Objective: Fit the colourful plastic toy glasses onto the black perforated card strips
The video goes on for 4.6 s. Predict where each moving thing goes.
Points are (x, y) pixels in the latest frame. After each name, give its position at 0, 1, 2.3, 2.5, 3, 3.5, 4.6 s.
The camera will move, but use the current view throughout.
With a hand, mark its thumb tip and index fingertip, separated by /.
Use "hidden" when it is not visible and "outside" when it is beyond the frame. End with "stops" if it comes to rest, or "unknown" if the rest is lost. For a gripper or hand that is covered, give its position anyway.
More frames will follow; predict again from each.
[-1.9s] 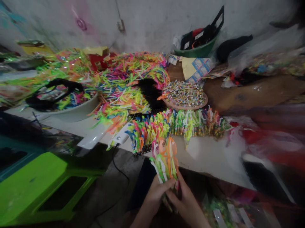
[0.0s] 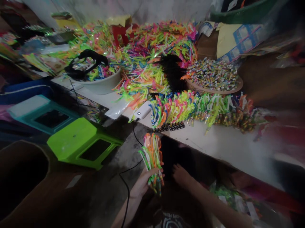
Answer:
bunch of colourful toy glasses: (152, 160) (160, 151) (169, 150) (167, 151) (163, 148) (163, 145) (169, 148)
green and white toy glasses: hidden (168, 153) (179, 165) (178, 164) (178, 172) hidden (184, 156)
left hand: (159, 168)/(161, 161) (169, 163)/(167, 154) (178, 164)/(178, 158) (175, 162)/(175, 157) (171, 155)/(171, 151) (175, 158)/(171, 152) (178, 163)/(180, 150)
right hand: (175, 176)/(173, 179) (173, 162)/(171, 160) (185, 180)/(183, 182) (184, 179)/(179, 178) (191, 191)/(184, 187) unknown

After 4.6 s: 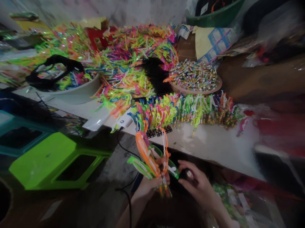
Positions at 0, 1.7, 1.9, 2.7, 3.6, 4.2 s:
bunch of colourful toy glasses: (152, 160) (145, 164) (138, 165) hidden (114, 142) (115, 144)
green and white toy glasses: (169, 166) (162, 173) (155, 174) (166, 141) (160, 128) (153, 130)
orange and white toy glasses: (165, 146) (160, 149) (154, 150) hidden (124, 134) (125, 135)
left hand: (161, 178)/(164, 160) (154, 181)/(155, 175) (145, 183)/(148, 172) unknown
right hand: (182, 178)/(179, 166) (164, 180)/(163, 180) (156, 182)/(158, 182) (150, 147)/(152, 147) (148, 136)/(150, 135) (148, 135)/(148, 135)

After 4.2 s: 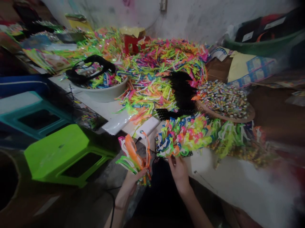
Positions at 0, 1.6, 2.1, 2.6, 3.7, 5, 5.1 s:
bunch of colourful toy glasses: (136, 160) hidden (130, 176) (141, 171) (134, 156) (160, 163) (160, 163)
orange and white toy glasses: (148, 152) hidden (148, 163) (159, 163) (185, 157) hidden hidden

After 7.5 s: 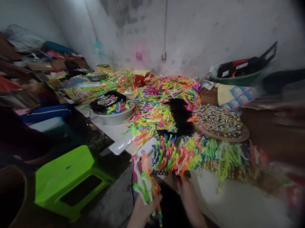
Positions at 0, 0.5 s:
bunch of colourful toy glasses: (145, 182) (167, 193)
left hand: (162, 193)/(158, 189) (183, 211)/(177, 206)
right hand: (178, 180)/(175, 172) (178, 223)/(177, 222)

